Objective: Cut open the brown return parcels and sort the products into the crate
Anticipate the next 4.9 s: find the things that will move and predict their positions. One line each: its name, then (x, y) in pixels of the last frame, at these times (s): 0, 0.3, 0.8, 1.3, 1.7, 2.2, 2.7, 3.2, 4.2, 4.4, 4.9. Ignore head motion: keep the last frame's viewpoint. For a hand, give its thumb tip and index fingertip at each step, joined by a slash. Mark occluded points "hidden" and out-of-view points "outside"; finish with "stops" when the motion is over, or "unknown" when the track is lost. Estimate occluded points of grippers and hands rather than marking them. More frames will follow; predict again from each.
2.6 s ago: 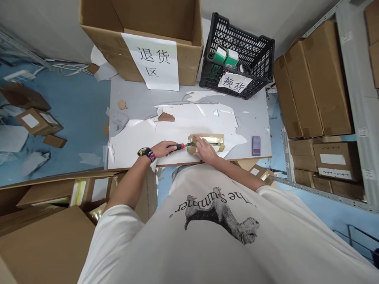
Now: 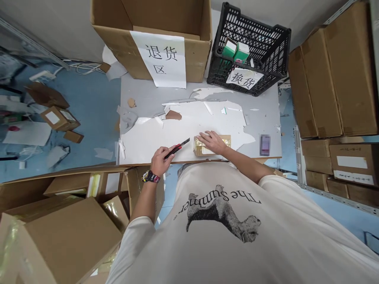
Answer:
red and black utility knife: (176, 148) (183, 153) (185, 151) (178, 147) (180, 142) (193, 143) stops
green and white product box: hidden hidden hidden hidden hidden (214, 140) (214, 140) (214, 140) (204, 143) (205, 142) (217, 140)
left hand: (174, 153)/(175, 145) (180, 156)/(183, 149) (183, 158)/(186, 150) (174, 152)/(174, 143) (176, 148)/(175, 141) (203, 149)/(205, 143) (200, 152)/(204, 151) (196, 152)/(199, 151) (202, 149)/(204, 136) (200, 149)/(202, 135) (204, 147)/(204, 136)
right hand: (204, 144)/(196, 138) (203, 142)/(196, 137) (204, 143)/(196, 137) (205, 143)/(198, 137) (223, 139)/(219, 135) (223, 135)/(221, 134) (219, 151)/(214, 152) (215, 146)/(216, 147) (210, 148)/(206, 137) (211, 148)/(208, 138) (217, 148)/(215, 135)

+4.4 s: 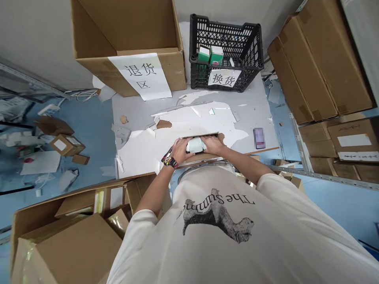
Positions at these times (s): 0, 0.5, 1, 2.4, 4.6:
small brown cardboard parcel: (201, 147) (203, 144) (202, 140) hidden (196, 125)
green and white product box: (196, 145) (203, 141) (206, 135) (202, 132) (189, 139)
white wrapping scrap: hidden hidden hidden (194, 126) (218, 112)
left hand: (193, 152)/(193, 138) (196, 150)/(194, 139) (201, 149)/(197, 142) (201, 140)/(204, 134) (198, 150)/(191, 147)

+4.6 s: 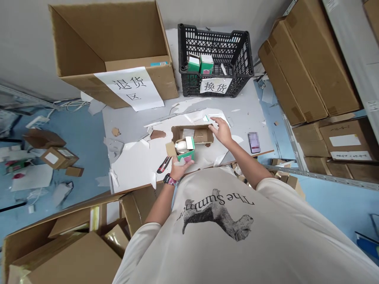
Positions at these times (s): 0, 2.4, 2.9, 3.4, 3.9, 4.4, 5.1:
green and white product box: (184, 150) hidden (196, 153) (198, 156) (201, 161) stops
light blue thermos bottle: (181, 146) (206, 136) (203, 135) (201, 127) (196, 120) (202, 128) (206, 141)
right hand: (209, 124)/(209, 119) (216, 122)/(214, 112) (212, 117)/(210, 111) (213, 109)/(207, 96) (214, 108)/(209, 82) (225, 117)/(216, 88) (194, 170)/(203, 125)

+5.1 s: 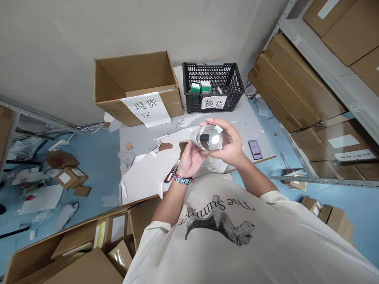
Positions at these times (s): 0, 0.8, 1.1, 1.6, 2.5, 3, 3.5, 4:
green and white product box: (206, 160) (206, 160) hidden hidden (200, 161) (200, 161) (195, 165) (194, 168)
light blue thermos bottle: (208, 138) (201, 149) (207, 151) (214, 155) (231, 153) (235, 156) (221, 156) (215, 155)
left hand: (191, 137)/(201, 137) (204, 171)/(177, 150) (204, 172)/(185, 161) (212, 178)/(195, 164) (200, 171)/(200, 162) (190, 169)/(192, 157) (197, 172)/(190, 162) (203, 170)/(194, 161)
right hand: (200, 156)/(204, 120) (212, 149)/(210, 123) (219, 152)/(216, 126) (225, 154)/(222, 130) (233, 161)/(237, 140) (231, 165)/(234, 148) (221, 162)/(226, 145) (215, 161)/(222, 143)

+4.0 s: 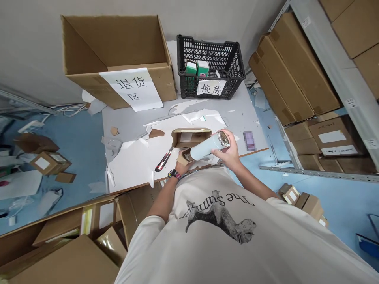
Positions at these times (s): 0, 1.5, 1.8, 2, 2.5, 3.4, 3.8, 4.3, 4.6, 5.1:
green and white product box: (186, 157) hidden (188, 155) (187, 155) (189, 153) (192, 152) (191, 153) (192, 155) (190, 124) (223, 40)
light blue thermos bottle: (209, 145) (191, 155) (190, 153) (189, 153) (190, 151) (190, 153) (189, 153) (189, 156) (186, 124) (224, 39)
right hand: (209, 151)/(218, 132) (191, 159)/(184, 149) (193, 158)/(185, 150) (191, 158)/(184, 151) (197, 153)/(194, 146) (198, 158)/(196, 148) (196, 157)/(191, 147) (195, 162)/(190, 151) (198, 138)/(196, 120) (222, 50)/(221, 16)

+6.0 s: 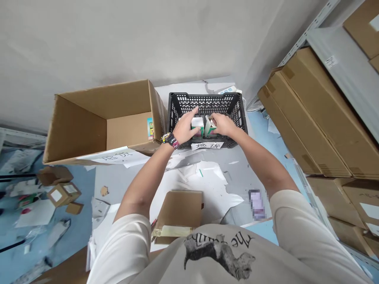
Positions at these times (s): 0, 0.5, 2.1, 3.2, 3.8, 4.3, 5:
small brown cardboard parcel: (179, 215) (179, 215) (186, 219) (211, 201) (206, 198) (208, 199) (206, 195)
white wrapping scrap: hidden hidden hidden (190, 178) (169, 174) (202, 200) (202, 191)
left hand: (199, 129)/(199, 107) (190, 139)/(193, 122) (166, 214)/(173, 198) (188, 181)/(192, 173) (169, 179)/(171, 176) (199, 201)/(202, 201) (189, 219)/(190, 212)
right hand: (213, 132)/(211, 121) (207, 138)/(207, 125) unknown

